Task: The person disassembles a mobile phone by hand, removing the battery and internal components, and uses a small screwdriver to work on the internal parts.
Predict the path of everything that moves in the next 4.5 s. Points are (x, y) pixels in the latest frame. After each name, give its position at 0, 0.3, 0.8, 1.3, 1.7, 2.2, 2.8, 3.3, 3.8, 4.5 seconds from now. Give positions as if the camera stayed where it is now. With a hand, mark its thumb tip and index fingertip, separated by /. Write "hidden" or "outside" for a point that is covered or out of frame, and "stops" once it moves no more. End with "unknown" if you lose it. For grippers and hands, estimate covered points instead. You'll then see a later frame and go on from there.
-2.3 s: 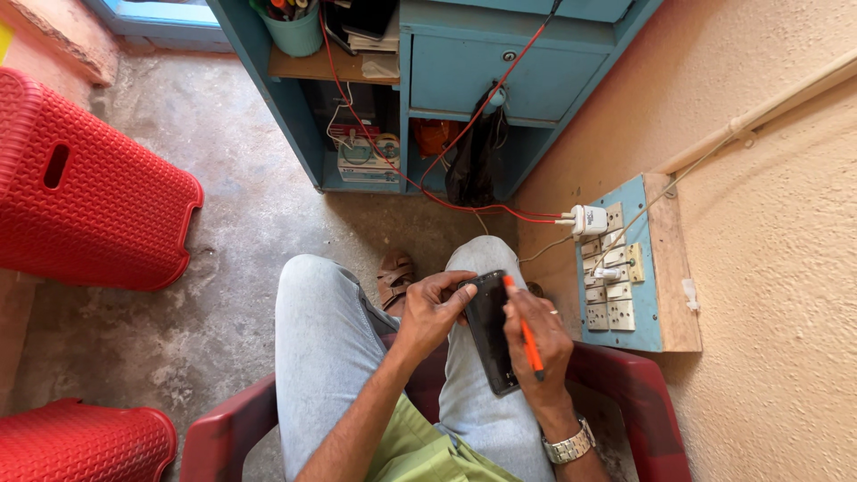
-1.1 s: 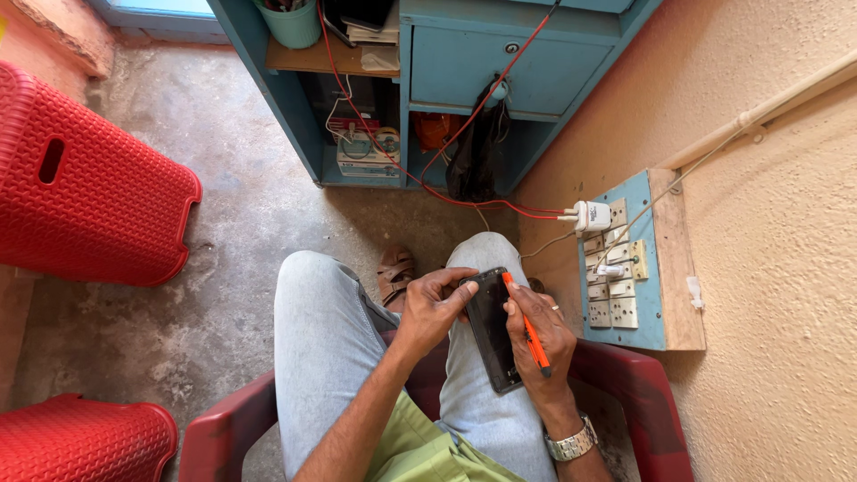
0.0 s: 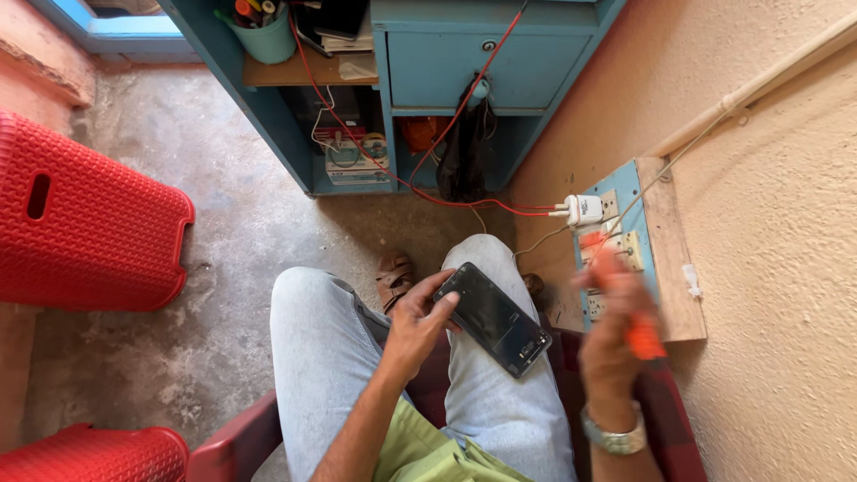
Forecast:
black smartphone: (493, 319) (481, 318) (476, 316) (476, 316) (474, 315) (475, 318) (482, 319) (476, 317) stops
orange screwdriver: (623, 297) (510, 313) (501, 312) (502, 313) (496, 311) (500, 311) (525, 308) (503, 316) (509, 314) (496, 315)
right hand: (607, 284)/(588, 269) (495, 297)/(495, 276) (484, 298)/(484, 274) (485, 298)/(485, 275) (479, 300)/(479, 277) (484, 297)/(484, 274) (508, 295)/(507, 276) (493, 306)/(492, 281) (506, 311)/(497, 284) (486, 313)/(485, 282)

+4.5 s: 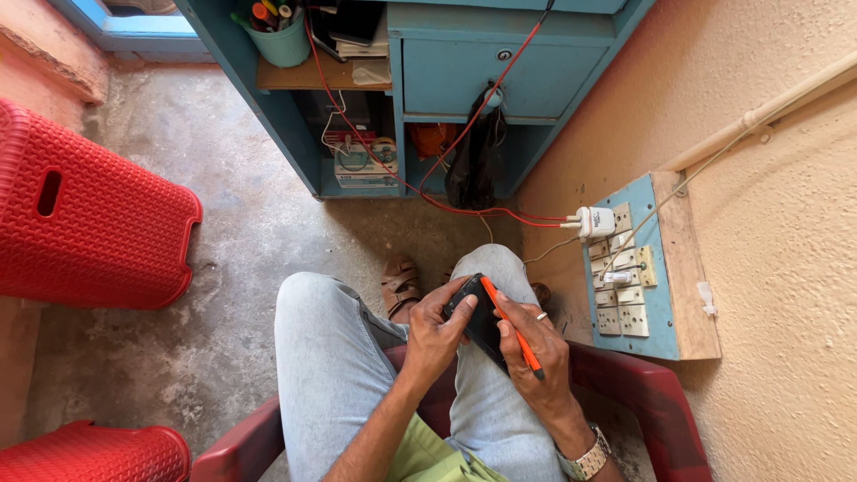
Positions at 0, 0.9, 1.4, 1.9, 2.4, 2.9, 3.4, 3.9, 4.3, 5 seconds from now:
black smartphone: (489, 329) (487, 329) (489, 328) (490, 327) (490, 328) (488, 329) (489, 329) (488, 328) (488, 327) (501, 306)
left hand: (473, 297)/(472, 278) (472, 298)/(472, 278) (471, 297)/(473, 277) (470, 298)/(472, 277) (470, 297)/(472, 276) (471, 296)/(472, 276) (471, 296)/(473, 275) (471, 295)/(474, 275) (471, 296)/(473, 275) (466, 311)/(450, 295)

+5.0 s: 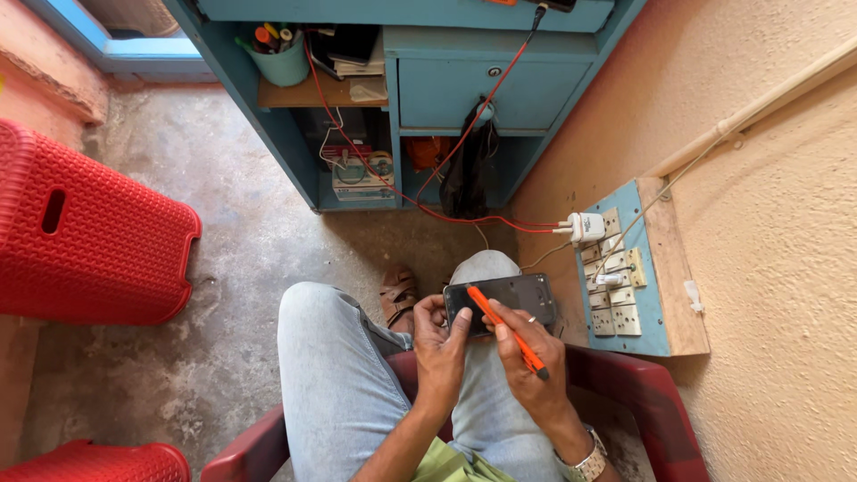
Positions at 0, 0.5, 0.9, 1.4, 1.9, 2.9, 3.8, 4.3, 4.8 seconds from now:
orange screwdriver: (508, 332) (495, 336) (494, 337) (493, 339) (493, 339) (497, 341) (491, 339) (507, 334) (522, 332)
left hand: (466, 309)/(449, 293) (467, 310)/(473, 296) stops
right hand: (503, 323)/(496, 298) (486, 334)/(481, 309) (484, 334)/(479, 307) (484, 334)/(480, 309) (484, 332)/(481, 308) (488, 334)/(485, 310) (483, 331)/(481, 307) (500, 327)/(498, 302) (515, 324)/(515, 301)

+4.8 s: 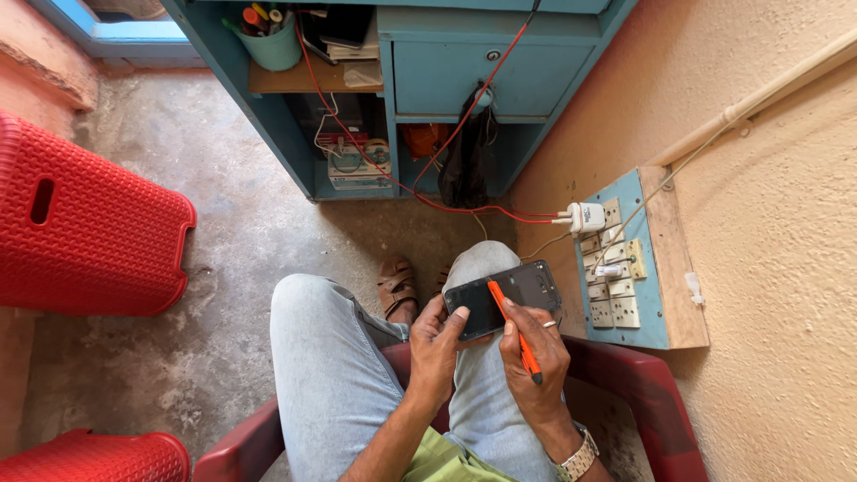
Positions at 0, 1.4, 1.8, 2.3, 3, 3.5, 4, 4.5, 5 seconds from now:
black smartphone: (502, 300) (501, 298) (500, 298) (499, 298) (502, 300) (502, 300) (499, 300) (482, 304) (479, 305)
orange screwdriver: (516, 332) (495, 335) (504, 333) (492, 336) (521, 328) (534, 326) (536, 324) (563, 315) (556, 315)
left hand: (463, 308)/(471, 297) (462, 307)/(470, 298) (462, 307)/(470, 298) (462, 308)/(469, 299) (463, 308)/(470, 295) (463, 310)/(468, 301) (459, 309)/(466, 299) (451, 310)/(444, 284) (451, 304)/(453, 291)
right hand: (509, 324)/(508, 300) (483, 331)/(479, 306) (494, 324)/(492, 303) (482, 330)/(479, 307) (513, 320)/(513, 299) (526, 317)/(528, 297) (531, 316)/(531, 296) (558, 306)/(560, 283) (549, 305)/(553, 283)

